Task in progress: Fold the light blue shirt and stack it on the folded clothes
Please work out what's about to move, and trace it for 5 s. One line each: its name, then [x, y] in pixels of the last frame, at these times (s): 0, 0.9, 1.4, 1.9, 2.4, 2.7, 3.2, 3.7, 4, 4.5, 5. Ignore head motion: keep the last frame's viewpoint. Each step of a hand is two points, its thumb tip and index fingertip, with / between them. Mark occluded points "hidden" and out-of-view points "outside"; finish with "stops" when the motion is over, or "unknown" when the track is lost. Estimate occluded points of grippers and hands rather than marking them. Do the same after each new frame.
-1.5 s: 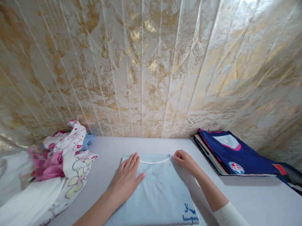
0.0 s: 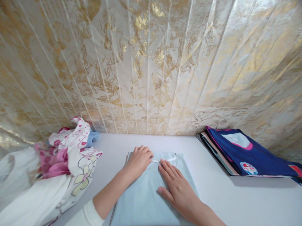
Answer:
light blue shirt: [153, 190] [153, 190] [153, 190] [153, 190] [153, 190] [153, 190] [153, 190] [157, 186] stops
left hand: [151, 158]/[153, 158] [149, 184]/[147, 165] [149, 184]/[146, 164] [147, 174]/[144, 157] [146, 185]/[146, 167] [146, 189]/[145, 168] [159, 201]/[165, 181] [188, 181]/[201, 187] [194, 184]/[199, 192] [194, 181]/[199, 187] [197, 183]/[196, 184]
right hand: [158, 190]/[157, 168] [152, 197]/[151, 171] [160, 181]/[162, 163] [168, 171]/[174, 157] [180, 175]/[179, 160] [170, 193]/[170, 171] [207, 183]/[202, 186] [205, 207]/[205, 211] [205, 208]/[206, 214] [198, 192]/[201, 200] [203, 195]/[204, 203]

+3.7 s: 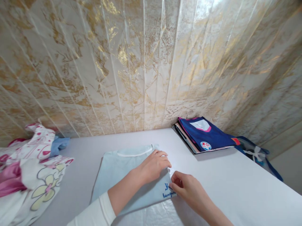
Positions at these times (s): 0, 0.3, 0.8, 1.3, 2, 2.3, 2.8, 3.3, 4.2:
left hand: [161, 166]/[171, 169] [166, 168]/[169, 173] [165, 165]/[169, 169] [168, 167]/[168, 168] [157, 163]/[164, 154] [132, 191]/[134, 171] [164, 167]/[166, 157] [155, 182]/[160, 163] [85, 196]/[91, 195]
right hand: [173, 184]/[174, 187] [173, 185]/[174, 189] [169, 173]/[171, 179] [173, 175]/[173, 181] [171, 176]/[165, 175] [155, 187]/[157, 166] [155, 203]/[163, 176] unknown

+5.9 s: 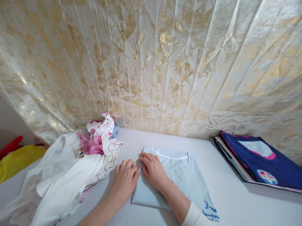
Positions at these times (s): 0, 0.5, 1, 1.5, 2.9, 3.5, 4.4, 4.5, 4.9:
left hand: [137, 170]/[137, 177] [136, 188]/[133, 194] [138, 190]/[133, 200] [131, 189]/[135, 190] [158, 166]/[155, 152] [172, 176]/[173, 160] [208, 190]/[204, 173] [205, 185]/[203, 170] [204, 179]/[202, 166]
right hand: [144, 166]/[138, 161] [142, 166]/[138, 160] [142, 166]/[140, 157] [139, 169]/[140, 155] [179, 166]/[177, 154] [203, 159]/[198, 154] [198, 157]/[197, 156] [202, 163]/[200, 162] [204, 178]/[201, 172]

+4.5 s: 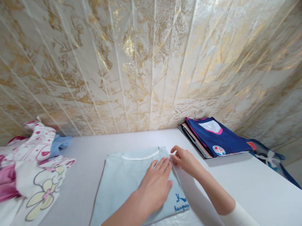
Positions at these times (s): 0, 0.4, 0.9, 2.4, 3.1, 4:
left hand: [175, 180]/[173, 163] [174, 173]/[172, 159] [173, 174]/[173, 159] [161, 173]/[159, 157] [114, 154]/[113, 156] [128, 172]/[122, 157]
right hand: [172, 156]/[171, 155] [174, 173]/[172, 165] [184, 177]/[176, 166] [174, 180]/[165, 164] [154, 189]/[152, 171] [150, 175]/[154, 156]

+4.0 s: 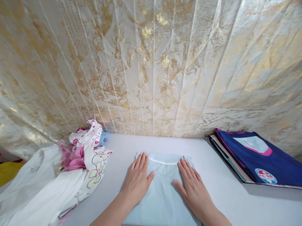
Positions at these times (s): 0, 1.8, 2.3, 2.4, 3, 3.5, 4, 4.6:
light blue shirt: [163, 190] outside [287, 154] [287, 158] [291, 158] [296, 159] [300, 160] [276, 166]
left hand: [153, 171]/[148, 157] [256, 141]/[245, 119] [257, 154]/[249, 150] [258, 154]/[249, 150] [264, 188]/[249, 169] [251, 183]/[248, 166] [254, 180]/[249, 165] [269, 206]/[259, 174]
right hand: [174, 180]/[177, 162] outside unknown

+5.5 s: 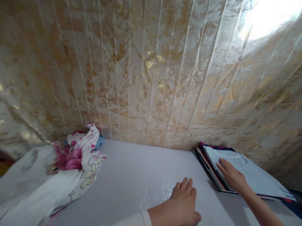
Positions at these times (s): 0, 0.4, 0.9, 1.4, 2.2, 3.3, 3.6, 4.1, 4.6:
white shirt with pink print: [85, 138] [85, 138] [85, 138] [91, 138] [143, 140] [158, 202] [139, 203] [143, 204] [151, 191]
left hand: [204, 221]/[200, 190] [107, 178]/[111, 158] [62, 173]/[60, 175] [88, 134]/[85, 131] [144, 93]/[145, 93] [149, 183]/[155, 179] [125, 169]/[126, 165] [135, 164]/[135, 164] [122, 168]/[127, 168]
right hand: [219, 165]/[219, 160] [156, 189]/[155, 175] [156, 191]/[153, 178] [156, 192]/[153, 180] [172, 170]/[162, 166] [171, 183]/[165, 176] [182, 176]/[177, 169] [194, 205]/[184, 200] [203, 187]/[189, 175]

